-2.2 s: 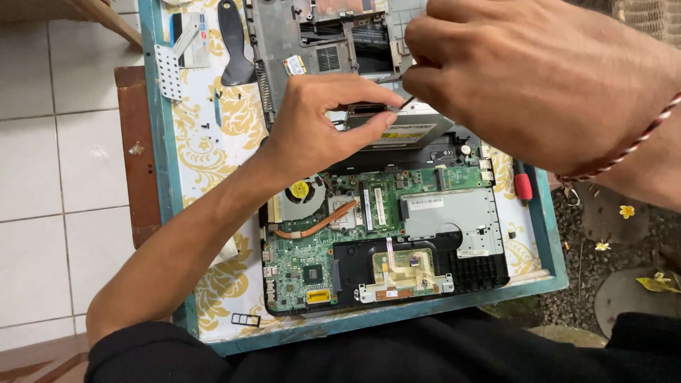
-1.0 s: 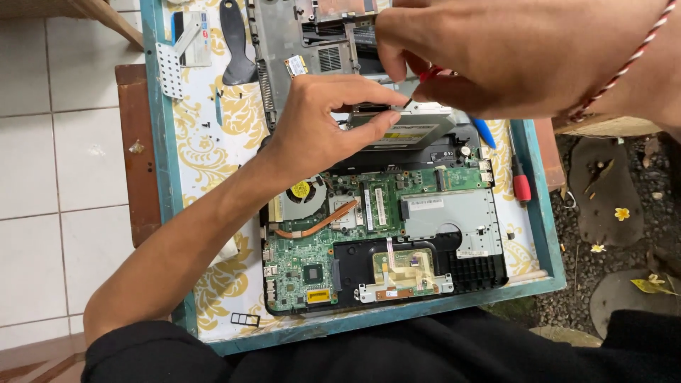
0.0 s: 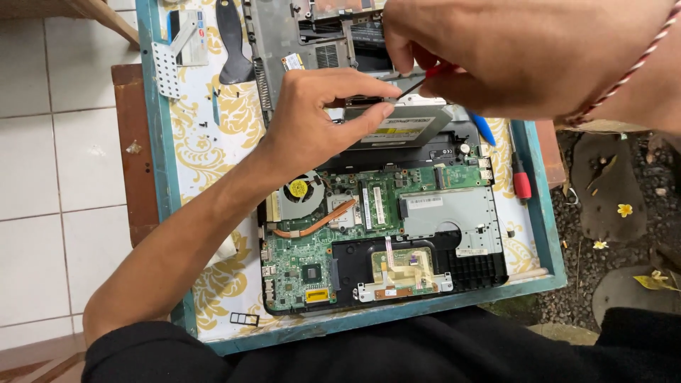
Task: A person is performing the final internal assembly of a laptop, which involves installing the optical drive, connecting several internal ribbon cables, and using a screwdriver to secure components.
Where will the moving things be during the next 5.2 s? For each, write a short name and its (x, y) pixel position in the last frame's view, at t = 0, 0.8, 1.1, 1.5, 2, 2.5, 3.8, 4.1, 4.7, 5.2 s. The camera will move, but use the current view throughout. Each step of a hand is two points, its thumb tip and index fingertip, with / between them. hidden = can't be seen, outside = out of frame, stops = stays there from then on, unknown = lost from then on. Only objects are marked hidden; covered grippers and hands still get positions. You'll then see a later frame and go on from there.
silver optical drive: (398, 126) (399, 126) (399, 126) (400, 125) (399, 125) (401, 126) (401, 123) (399, 122) (396, 99) (438, 141)
small red-handled screwdriver: (436, 71) (434, 63) (428, 60) (431, 54) (435, 61) (429, 67) (478, 39) (448, 49) (455, 60) (448, 56)
left hand: (390, 102)/(397, 92) (392, 105)/(400, 95) (395, 107)/(399, 89) (394, 105)/(395, 90) (393, 107)/(398, 96) (393, 118)/(400, 95) (389, 118)/(405, 88) (392, 118)/(407, 95) (375, 82)/(378, 58) (416, 159)/(419, 141)
right hand: (438, 71)/(418, 63) (420, 79)/(406, 56) (395, 87)/(413, 51) (398, 84)/(411, 52) (420, 79)/(411, 61) (423, 76)/(448, 83) (482, 23)/(489, 32) (450, 47)/(444, 50) (464, 45)/(458, 45) (465, 117)/(428, 107)

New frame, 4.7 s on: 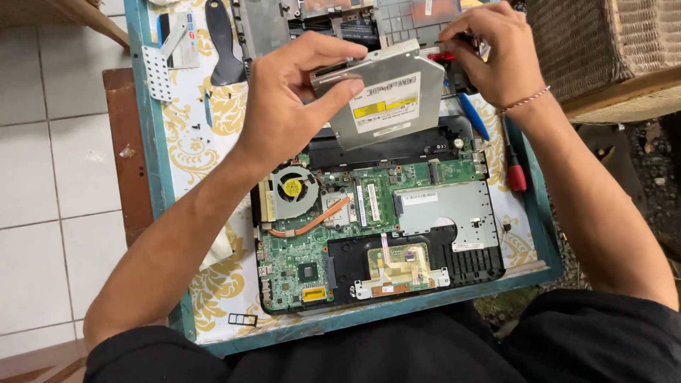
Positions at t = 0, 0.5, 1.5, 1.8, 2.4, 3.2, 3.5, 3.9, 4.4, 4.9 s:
silver optical drive: (381, 98) (424, 138) (469, 219) (466, 224) (455, 224) (452, 226) (453, 226) (450, 225) stops
left hand: (360, 82)/(361, 58) (401, 157)/(401, 139) (371, 215)/(388, 171) (370, 209)/(392, 156) (364, 231)/(385, 159) (365, 231)/(386, 158) (396, 198)/(388, 158) stops
right hand: (451, 41)/(445, 41) (452, 113)/(416, 104) (508, 236)/(508, 200) (501, 240)/(507, 203) (483, 231)/(499, 203) (482, 229)/(495, 206) (460, 245)/(492, 204) (422, 265)/(483, 204) (421, 261)/(484, 202) (448, 251)/(497, 196)

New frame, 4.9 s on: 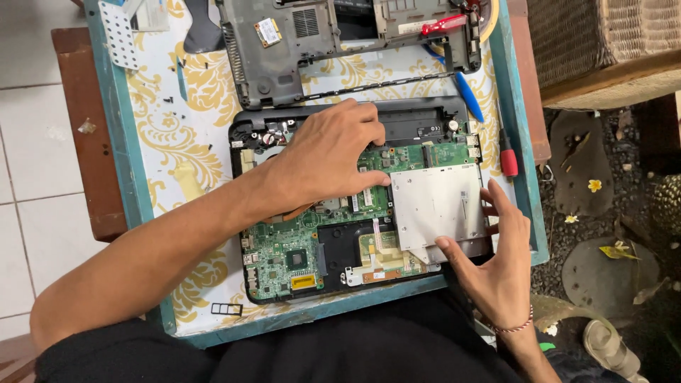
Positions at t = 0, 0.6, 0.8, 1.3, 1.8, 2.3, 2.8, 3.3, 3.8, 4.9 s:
small wireless card with white label: (268, 32) (268, 32) (268, 32) (268, 32) (268, 32) (266, 27) (392, 113) (401, 118) (418, 152) (425, 157)
left hand: (390, 183)/(378, 145) (389, 186)/(370, 151) (384, 182)/(371, 148) (388, 185)/(373, 145) (283, 34)/(275, 12) (278, 34)/(269, 20) (395, 119)/(384, 98) (401, 130)/(398, 101) (420, 150)/(413, 147) (428, 151)/(425, 152)
right hand: (441, 240)/(493, 184) (433, 230)/(461, 170) (436, 227)/(453, 179) (447, 233)/(441, 189) (460, 196)/(471, 143) (421, 76)/(422, 47) (390, 134)/(392, 106) (394, 133)/(406, 102) (438, 86)/(456, 54) (416, 94)/(417, 80)

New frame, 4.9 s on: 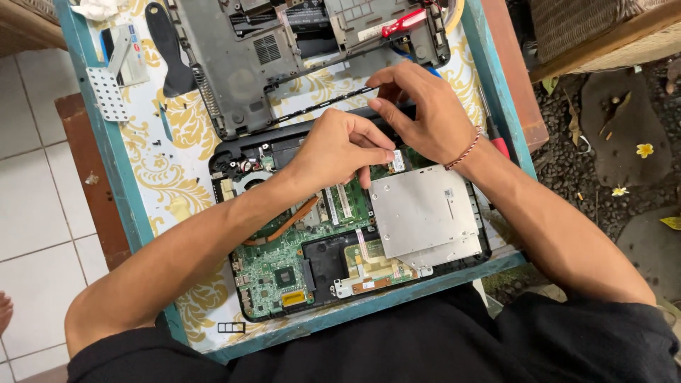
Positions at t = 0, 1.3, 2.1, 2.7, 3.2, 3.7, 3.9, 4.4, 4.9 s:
small red-handled screwdriver: (395, 27) (395, 27) (395, 27) (395, 27) (393, 31) (394, 19) (395, 21) (410, 28) (395, 123)
left hand: (396, 156)/(394, 157) (397, 168)/(394, 151) (382, 165)/(367, 147) (181, 92)/(180, 93) (113, 124)/(130, 129) (153, 136)/(160, 126) (148, 125)/(160, 125) (255, 123)/(247, 128) (312, 131)/(320, 131)
right hand: (373, 101)/(372, 87) (377, 98)/(372, 97) (394, 158)/(389, 144) (405, 49)/(396, 40) (394, 27)/(386, 23) (394, 16)/(396, 13) (396, 22)/(395, 17) (418, 43)/(411, 30) (390, 128)/(385, 123)

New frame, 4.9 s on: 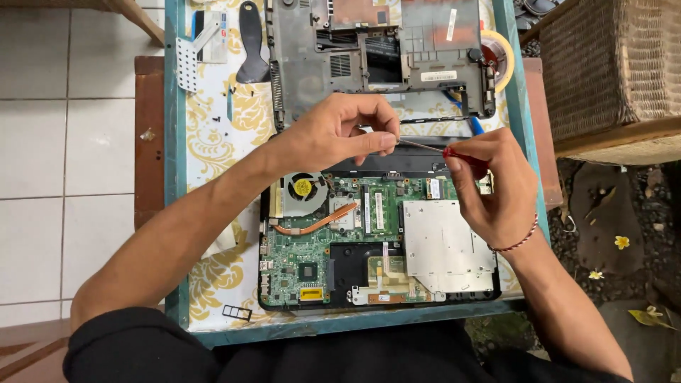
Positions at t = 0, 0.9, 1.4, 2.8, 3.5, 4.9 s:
small red-handled screwdriver: (452, 153) (451, 150) (452, 143) (457, 133) (457, 132) (440, 144)
left hand: (393, 140)/(396, 142) (391, 136)/(394, 140) (386, 129)/(402, 137) (207, 130)/(214, 118) (214, 121)/(218, 123) (402, 137)/(399, 116)
right hand: (453, 155)/(451, 150) (451, 152)/(450, 148) (455, 142)/(452, 140) (457, 134)/(461, 134) (458, 133)/(461, 133) (445, 146)/(446, 147)

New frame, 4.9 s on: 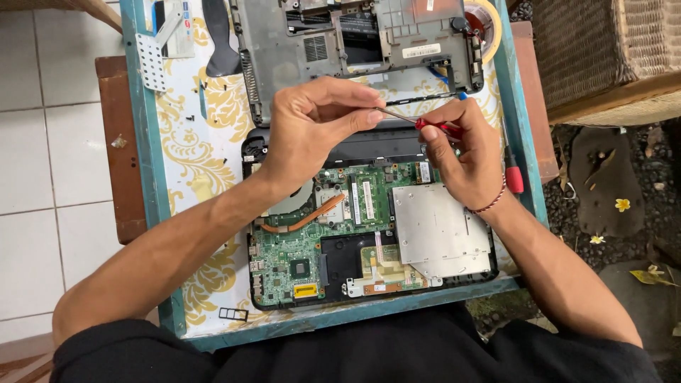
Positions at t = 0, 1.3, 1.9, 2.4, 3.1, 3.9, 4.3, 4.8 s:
small red-handled screwdriver: (426, 124) (482, 143) (462, 176) (444, 181) (420, 178) (413, 179) stops
tiny black screw: (379, 109) (434, 144) (414, 180) (413, 181) hidden hidden hidden hidden
left hand: (381, 121)/(376, 99) (395, 170)/(416, 170) (392, 179)/(410, 176) (388, 180)/(412, 175) (389, 185)/(410, 176) stops
right hand: (430, 127)/(431, 127) (483, 148)/(489, 140) (464, 182)/(464, 177) (449, 189)/(446, 180) (431, 176)/(440, 176) (440, 162)/(426, 168) (454, 159)/(432, 168) (413, 173)/(425, 168)

